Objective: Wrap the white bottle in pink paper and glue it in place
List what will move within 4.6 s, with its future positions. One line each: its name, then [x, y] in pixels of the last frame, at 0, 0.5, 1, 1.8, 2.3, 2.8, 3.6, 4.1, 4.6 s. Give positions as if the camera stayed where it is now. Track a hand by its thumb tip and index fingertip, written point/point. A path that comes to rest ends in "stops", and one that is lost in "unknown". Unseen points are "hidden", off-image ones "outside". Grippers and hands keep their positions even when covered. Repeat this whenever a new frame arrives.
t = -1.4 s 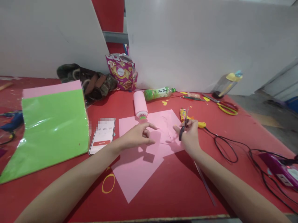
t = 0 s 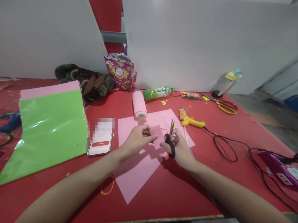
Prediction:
left hand: [158, 136]/[153, 137] [158, 140]/[154, 136] [159, 137]/[157, 136] [158, 133]/[156, 133] [158, 134]/[156, 134] [159, 135]/[158, 134] [160, 136]/[158, 137] [158, 136]/[154, 133] [158, 137]/[159, 136]
right hand: [159, 144]/[172, 139] [160, 142]/[172, 139] [162, 141]/[175, 139] [162, 142]/[174, 139] [161, 142]/[174, 139] [162, 141]/[175, 139] stops

